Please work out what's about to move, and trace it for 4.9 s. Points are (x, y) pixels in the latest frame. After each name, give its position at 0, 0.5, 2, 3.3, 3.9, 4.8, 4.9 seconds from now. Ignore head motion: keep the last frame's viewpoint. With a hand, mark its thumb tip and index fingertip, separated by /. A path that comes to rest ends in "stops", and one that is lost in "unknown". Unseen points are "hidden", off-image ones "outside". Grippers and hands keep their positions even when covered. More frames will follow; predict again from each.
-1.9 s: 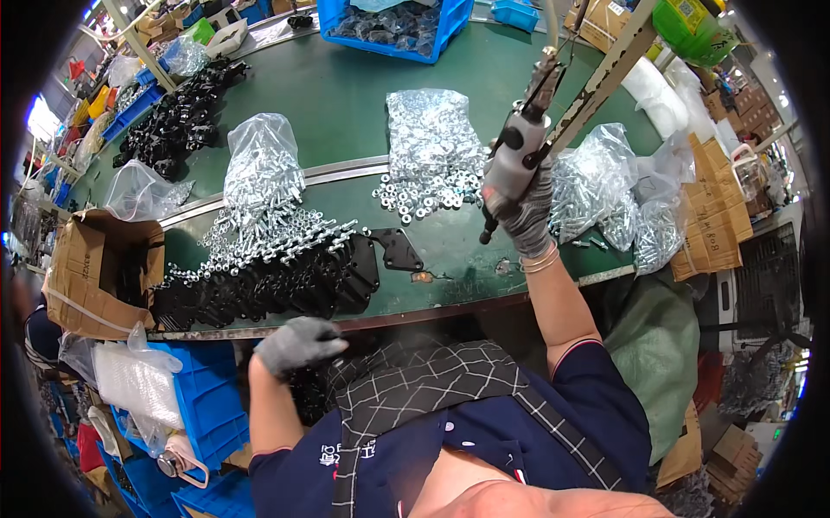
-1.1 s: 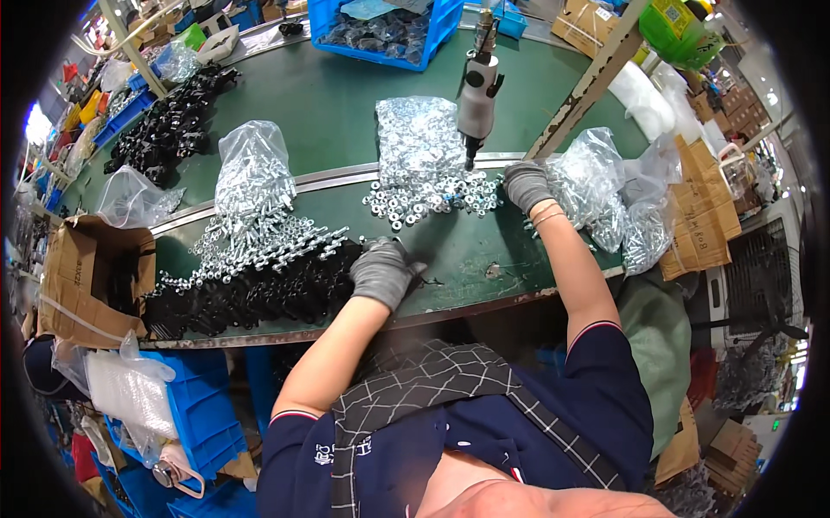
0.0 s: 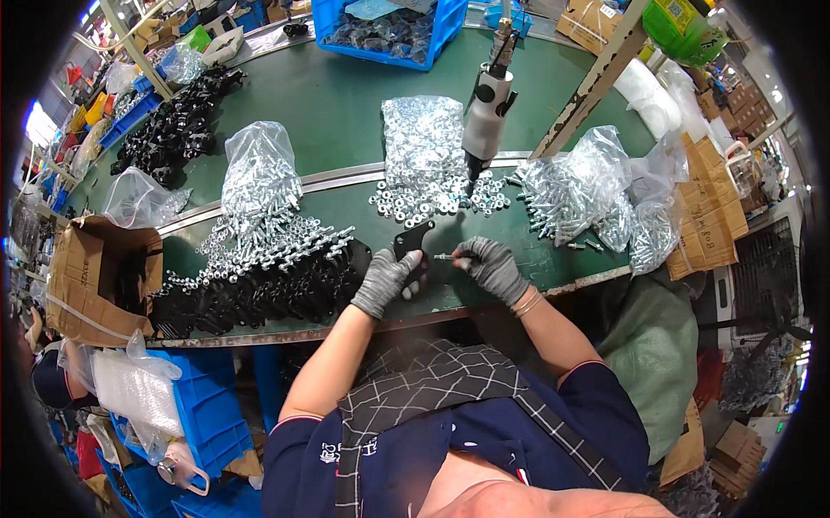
pneumatic screwdriver: (488, 114) (488, 114) (488, 114) (488, 114) (453, 178) (439, 189) (465, 172)
black metal bracket plate: (411, 246) (403, 252) (405, 245) (404, 243) (404, 247) (403, 259) (384, 292)
silver bolt: (446, 258) (421, 266) hidden hidden hidden hidden hidden
left hand: (420, 252)/(421, 261) (395, 256)/(415, 266) (417, 247)/(422, 262) (413, 248)/(425, 257) (414, 248)/(426, 258) (407, 261)/(419, 266) (387, 303)/(392, 309)
right hand: (459, 263)/(460, 256) (436, 271)/(438, 266) (439, 254)/(423, 251) (429, 253)/(433, 235) (435, 194)/(437, 156) (446, 203)/(448, 161) (480, 185)/(474, 149)

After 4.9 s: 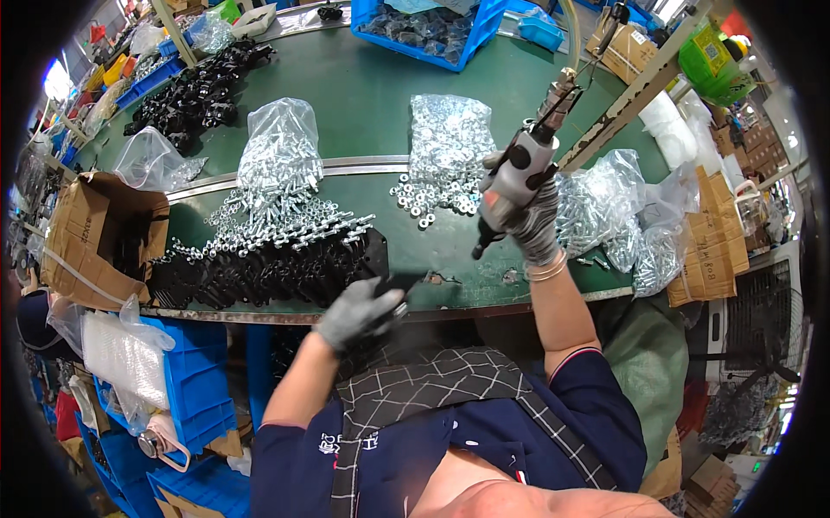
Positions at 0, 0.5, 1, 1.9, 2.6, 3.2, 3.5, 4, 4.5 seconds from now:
pneumatic screwdriver: (516, 175) (527, 139) (533, 108) stops
black metal bracket plate: (375, 256) (381, 244) (387, 238) (392, 251) (410, 245) (412, 248) (415, 249) (404, 246) (412, 239)
silver bolt: hidden hidden hidden (452, 231) (434, 257) (426, 263) (428, 265) (422, 258) hidden
left hand: (400, 296)/(403, 303) (400, 272)/(376, 235) (411, 270)/(393, 242) (412, 283)/(403, 260) (406, 248)/(418, 263) (402, 252)/(418, 259) (406, 255)/(428, 264) (410, 253)/(428, 265) (421, 241)/(429, 249)
right hand: (512, 191)/(509, 156) (505, 153)/(522, 124) (536, 190)/(540, 185) (461, 241)/(456, 231) (443, 262)/(444, 251) (439, 263)/(436, 263) (444, 261)/(440, 260) (436, 247)/(433, 237) (446, 237)/(442, 232)

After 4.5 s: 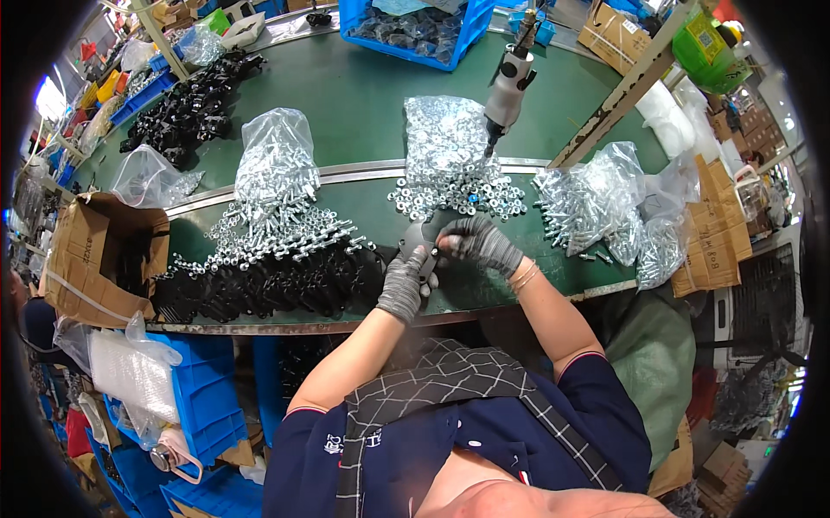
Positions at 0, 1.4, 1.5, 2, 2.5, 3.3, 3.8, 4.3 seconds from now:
pneumatic screwdriver: (508, 89) (508, 89) (508, 89) (516, 84) (467, 184) (457, 206) (519, 146) (510, 139)
black metal bracket plate: (385, 256) (385, 256) (385, 256) (385, 256) (385, 256) (385, 256) (385, 256) (406, 248)
left hand: (422, 245)/(431, 253) (425, 244)/(431, 251) (425, 243)/(431, 249) (426, 246)/(437, 250) (425, 243)/(435, 249) (427, 244)/(434, 245) (338, 326)/(332, 327) (432, 273)/(404, 248)
right hand: (447, 240)/(443, 235) (440, 254)/(442, 246) (440, 254)/(442, 245) (525, 89)/(545, 74) (448, 204)/(469, 158) (440, 228)/(455, 183) (492, 172)/(513, 134) (503, 169)/(505, 143)

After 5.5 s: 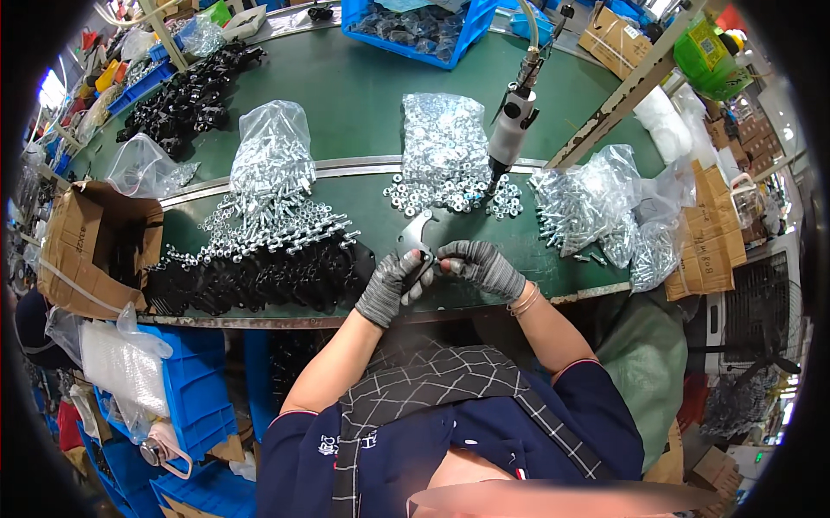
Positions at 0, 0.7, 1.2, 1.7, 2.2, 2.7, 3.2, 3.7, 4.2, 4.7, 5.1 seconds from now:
pneumatic screwdriver: (512, 127) (512, 127) (512, 127) (512, 127) (512, 127) (511, 123) (483, 171) (470, 203) (465, 213) (508, 142) (504, 125)
black metal bracket plate: hidden hidden hidden hidden hidden hidden (362, 266) (362, 266) (362, 266) (362, 266) (364, 246)
silver bolt: (437, 260) (416, 265) (422, 248) hidden hidden hidden hidden hidden hidden hidden hidden
left hand: (415, 252)/(423, 264) (396, 257)/(417, 262) (409, 238)/(421, 248) (412, 247)/(420, 258) (412, 245)/(422, 262) (411, 247)/(425, 257) (413, 247)/(425, 259) (413, 247)/(422, 252) (412, 248)/(423, 255) (361, 290)/(337, 266) (390, 278)/(361, 257)
right hand: (444, 268)/(443, 261) (432, 264)/(431, 257) (432, 216)/(432, 209) (430, 260)/(431, 252) (427, 262)/(427, 251) (484, 168)/(504, 146) (467, 182)/(474, 141) (445, 214)/(459, 168) (438, 226)/(446, 185) (485, 152)/(502, 122) (542, 198)/(544, 179)

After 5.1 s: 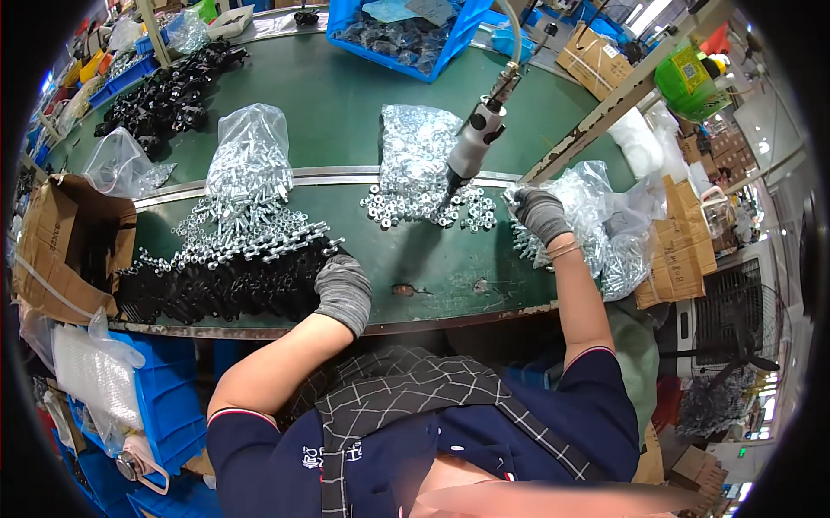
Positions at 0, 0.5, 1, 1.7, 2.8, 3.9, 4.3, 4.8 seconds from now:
black metal bracket plate: (340, 258) (376, 280) (374, 275) (374, 279) hidden hidden hidden hidden
clear plastic bolt bag: (577, 207) (577, 210) (623, 213) (663, 213) (385, 333) (237, 369) (239, 365) (224, 375)
left hand: (365, 290)/(337, 268) (383, 311)/(359, 266) (396, 308)/(375, 264) (386, 309)/(375, 265) (108, 357)/(104, 345) (120, 426)/(118, 421) (123, 441)/(121, 439) (123, 420)/(119, 408)
right hand: (515, 212)/(517, 194) (557, 194)/(565, 191) (571, 160)/(581, 164) (587, 154)/(590, 151) (513, 179)/(498, 171) (414, 189)/(408, 189) (414, 195)/(410, 196) (395, 204)/(393, 205)

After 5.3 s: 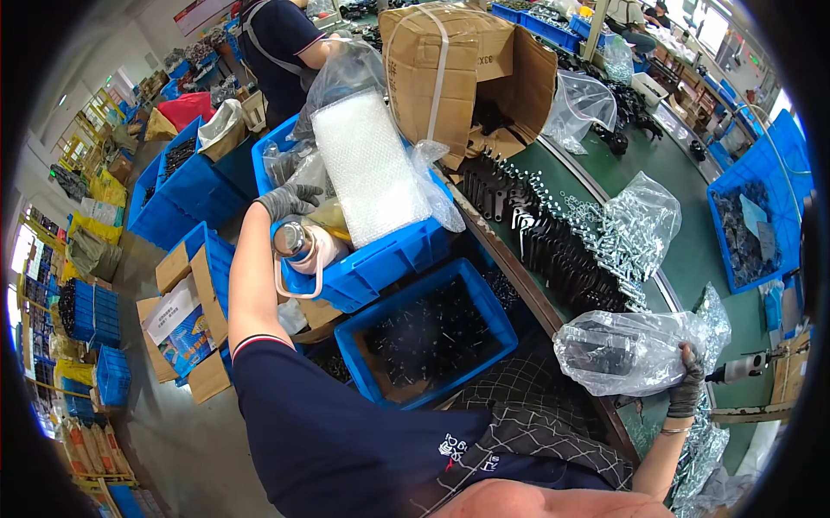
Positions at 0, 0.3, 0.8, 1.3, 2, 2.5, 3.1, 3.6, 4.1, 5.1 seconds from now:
clear plastic bolt bag: (629, 352) (626, 351) (621, 350) (622, 347) (647, 327) (605, 335) (367, 141) (287, 194) (293, 187) hidden
left hand: (312, 211)/(322, 198) (314, 220)/(326, 205) (293, 233)/(300, 226) (252, 186)/(252, 185) (618, 305)/(631, 295) (632, 375)/(659, 352) (316, 153)/(323, 123) (252, 184)/(265, 192) (283, 198)/(289, 196) (482, 245)/(491, 241)

